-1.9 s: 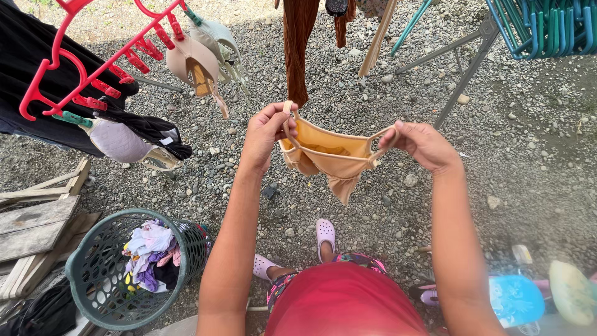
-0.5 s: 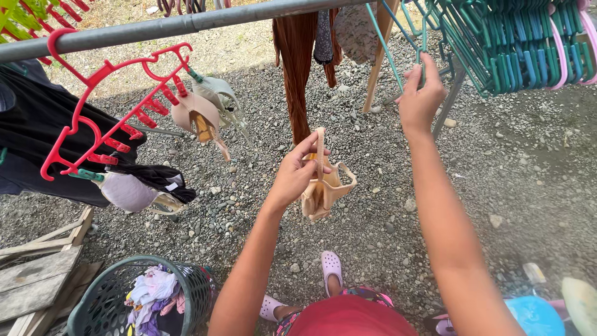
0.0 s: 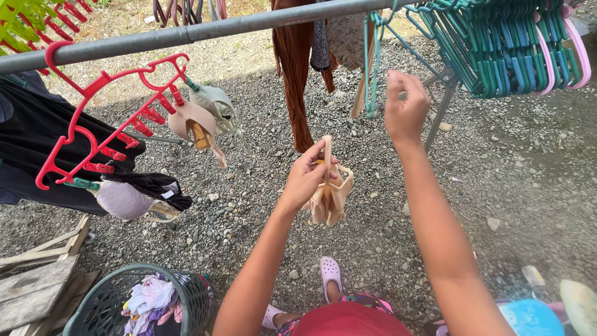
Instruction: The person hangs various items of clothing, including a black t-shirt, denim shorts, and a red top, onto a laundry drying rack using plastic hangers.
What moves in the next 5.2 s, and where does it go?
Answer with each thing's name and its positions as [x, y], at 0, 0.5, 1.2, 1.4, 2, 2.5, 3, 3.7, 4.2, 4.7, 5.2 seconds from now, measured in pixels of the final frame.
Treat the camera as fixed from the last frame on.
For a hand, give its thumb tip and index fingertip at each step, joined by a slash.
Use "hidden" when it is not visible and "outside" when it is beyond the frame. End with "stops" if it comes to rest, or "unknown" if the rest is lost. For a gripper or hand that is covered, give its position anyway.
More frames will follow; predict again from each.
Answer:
beige camisole top: [328, 196] [300, 148] [344, 163] [342, 163] [365, 141] [310, 217] [297, 211] [291, 225] [282, 212] [259, 226] [231, 239]
blue plastic hanger: [415, 51] [404, 67] [447, 26] [453, 42] [431, 156] [362, 189] [337, 172] [264, 191] [222, 210] [162, 237] [128, 264]
teal plastic hanger: [372, 65] [372, 65] [371, 25] [384, 33] [420, 73] [420, 73] [420, 73] [420, 73] [420, 73] hidden hidden
left hand: [327, 165]/[328, 138] [364, 98]/[321, 73] [357, 78]/[347, 50] [372, 78]/[365, 50] [347, 85]/[352, 78] [320, 169]/[325, 163] [287, 175]/[287, 170] [229, 206]/[229, 202] [178, 233]/[181, 227] [108, 264]/[112, 257] [73, 290]/[78, 282]
right hand: [392, 76]/[392, 71] [411, 65]/[418, 61] [443, 46]/[440, 42] [448, 77]/[455, 67] [453, 192]/[452, 183] [386, 201]/[380, 195] [415, 165]/[381, 162] [326, 212]/[323, 213] [288, 208]/[290, 188] [249, 225]/[247, 192] [199, 252]/[201, 241]

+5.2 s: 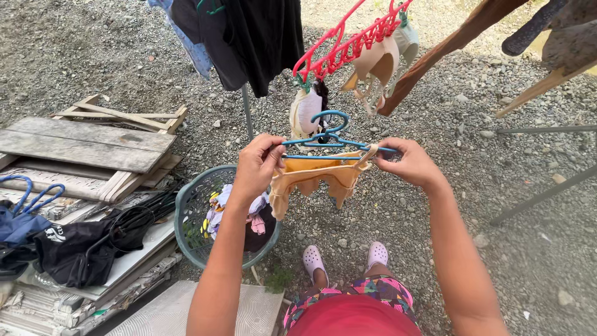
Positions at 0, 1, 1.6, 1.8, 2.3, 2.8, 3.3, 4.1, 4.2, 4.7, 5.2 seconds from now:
beige camisole top: [319, 175] [309, 162] [342, 111] [355, 78] [350, 100] stops
blue plastic hanger: [330, 145] [279, 110] outside outside [323, 17] hidden hidden hidden hidden hidden hidden
black t-shirt: [259, 233] [259, 233] [259, 233] [259, 233] [259, 233] [259, 233] [255, 239] [239, 233] [233, 227] [218, 212] [218, 212]
pile of pastel clothes: [224, 210] [224, 210] [224, 210] [224, 210] [224, 210] [224, 210] [224, 210] [242, 214] [246, 214] [246, 213] [247, 225]
left hand: [283, 148]/[287, 143] [266, 127]/[267, 119] [322, 31]/[321, 40] [331, 10]/[329, 17] [273, 80]/[259, 55] [260, 245]/[256, 241] [279, 260]/[279, 257] [287, 247]/[288, 251] [276, 239]/[270, 238] [257, 238]/[250, 235] [267, 237]/[264, 235]
right hand: [373, 162]/[373, 154] [340, 136]/[335, 154] [329, 67]/[329, 61] [328, 65]/[328, 58] [296, 113]/[297, 108] [290, 211]/[291, 209] [297, 231]/[299, 230] [286, 224]/[284, 203] [287, 223]/[286, 211] [284, 210]/[283, 195] [279, 238]/[277, 235]

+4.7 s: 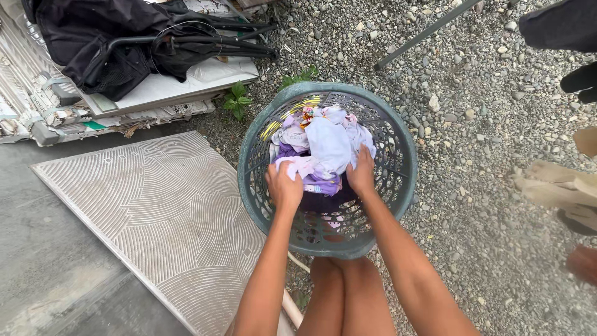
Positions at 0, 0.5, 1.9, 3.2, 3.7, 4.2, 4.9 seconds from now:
black t-shirt: [325, 199] [325, 199] [335, 200] outside hidden hidden hidden
pile of pastel clothes: [320, 149] [304, 162] [296, 158] hidden hidden hidden hidden
left hand: [297, 176]/[290, 163] [308, 180]/[303, 169] [315, 210]/[308, 176] [317, 203]/[317, 192] [484, 334]/[489, 293] outside outside
right hand: [348, 162]/[363, 144] [322, 196]/[320, 188] [347, 202]/[350, 180] [524, 267]/[522, 275] outside outside outside

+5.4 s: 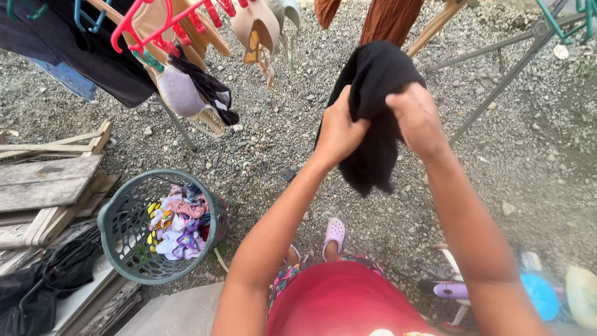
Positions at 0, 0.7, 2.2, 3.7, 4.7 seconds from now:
black t-shirt: [371, 112] [326, 146] [338, 141] [341, 138] [332, 125]
left hand: [371, 116]/[362, 88] [324, 71]/[311, 75] [386, 109]/[370, 102] [320, 82]/[315, 85] [277, 89]/[281, 76]
right hand: [390, 95]/[386, 94] [426, 118]/[420, 113] [387, 64]/[383, 57] [422, 116]/[423, 113] [386, 93]/[372, 87]

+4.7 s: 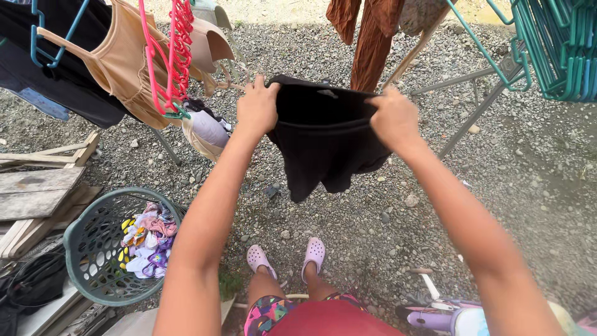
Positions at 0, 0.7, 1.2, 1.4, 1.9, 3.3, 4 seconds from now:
black t-shirt: [325, 138] [335, 134] [327, 127] [319, 112] [281, 105] [284, 115] [336, 153]
mauve plastic hanger: hidden hidden hidden hidden outside [334, 37] [409, 97]
left hand: [269, 100]/[275, 86] [282, 101]/[286, 100] [285, 94]/[290, 75] [286, 94]/[289, 70] [289, 105]/[292, 90] [292, 102]/[291, 83] [367, 101]/[353, 106]
right hand: [381, 109]/[367, 102] [401, 107]/[382, 102] [385, 112]/[367, 112] [360, 85]/[356, 85] outside [344, 71]/[346, 69] [457, 110]/[425, 137]

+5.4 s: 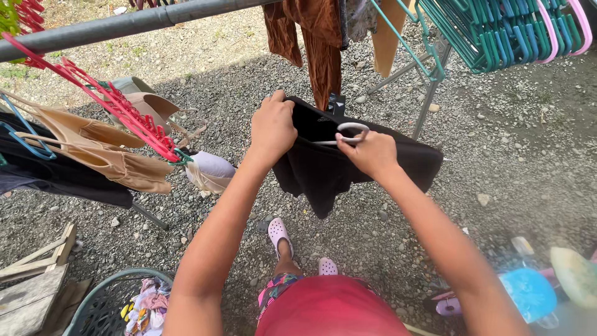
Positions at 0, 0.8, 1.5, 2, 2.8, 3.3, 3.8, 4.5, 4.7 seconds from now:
black t-shirt: [340, 163] [345, 171] [313, 172] [308, 160] [284, 192] [252, 209] [219, 167] [204, 146] [197, 121]
mauve plastic hanger: [347, 138] [351, 110] [316, 121] [299, 107] [265, 125] [218, 131] [208, 125] [172, 99] [189, 83]
bunch of mauve and grey hangers: [229, 8] [229, 8] [229, 8] [229, 8] [229, 8] [229, 8] outside outside outside
rust-brown garment: [312, 42] [312, 42] [312, 42] [312, 42] [312, 42] [312, 42] [312, 42] outside outside
left hand: [287, 123]/[293, 116] [296, 124]/[293, 115] [286, 140]/[277, 140] [269, 127]/[257, 123] [248, 127]/[230, 108] [240, 150]/[233, 140] [222, 141]/[214, 133] [193, 112]/[182, 106] [205, 99]/[194, 92]
right hand: [338, 138]/[353, 147] [334, 124]/[343, 120] [381, 106]/[374, 100] [392, 78]/[401, 97] [325, 176]/[326, 175] [256, 157]/[265, 156] [171, 28]/outside [197, 22]/[220, 24] [221, 15]/[235, 10]

